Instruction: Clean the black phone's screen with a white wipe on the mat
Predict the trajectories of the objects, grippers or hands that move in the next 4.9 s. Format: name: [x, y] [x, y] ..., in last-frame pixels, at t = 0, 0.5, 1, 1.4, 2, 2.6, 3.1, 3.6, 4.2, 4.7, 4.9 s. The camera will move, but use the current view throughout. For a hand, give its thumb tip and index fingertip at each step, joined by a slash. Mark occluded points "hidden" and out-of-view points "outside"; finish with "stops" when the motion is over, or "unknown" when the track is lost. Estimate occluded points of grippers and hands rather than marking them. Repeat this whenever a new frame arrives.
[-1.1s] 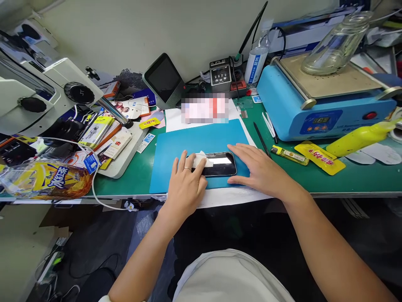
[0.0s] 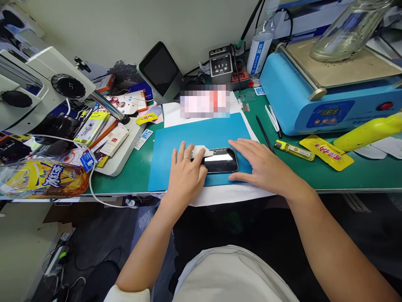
white wipe: [199, 152] [185, 169] hidden hidden hidden hidden hidden [149, 164] hidden hidden hidden
clear glass screen protector with black rim: [217, 161] [217, 161] [217, 161] [217, 161] [217, 161] [216, 165] [212, 166] [208, 164] [212, 152] [208, 142] [206, 139]
left hand: [198, 166]/[202, 151] [177, 173]/[185, 167] [192, 172]/[186, 151] [193, 171]/[188, 150] [193, 170]/[188, 153] [194, 172]/[188, 155] [195, 174]/[189, 157] [195, 173]/[189, 149] [190, 161]/[194, 156] [186, 143]/[188, 150] [182, 138]/[185, 140]
right hand: [227, 177]/[227, 142] [228, 173]/[227, 142] [201, 161]/[196, 154] [184, 158]/[186, 156] [179, 153]/[185, 156] [174, 152]/[185, 155] [170, 153]/[185, 155] [169, 152]/[184, 153] [234, 128]/[223, 136] [235, 144]/[230, 139] [236, 144]/[232, 129]

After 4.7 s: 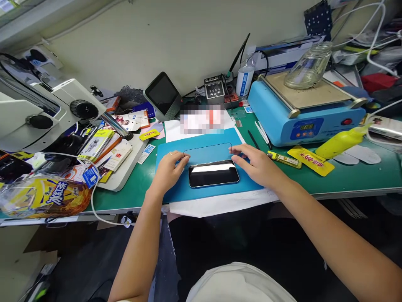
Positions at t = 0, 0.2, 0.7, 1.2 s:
white wipe: hidden hidden [177, 174] [211, 215]
left hand: [188, 156]/[190, 162] [184, 152]/[186, 153] [174, 170]/[173, 175] [205, 210]/[204, 215]
right hand: [232, 155]/[226, 151] [233, 156]/[228, 143] [230, 159]/[226, 147] [203, 227]/[211, 225]

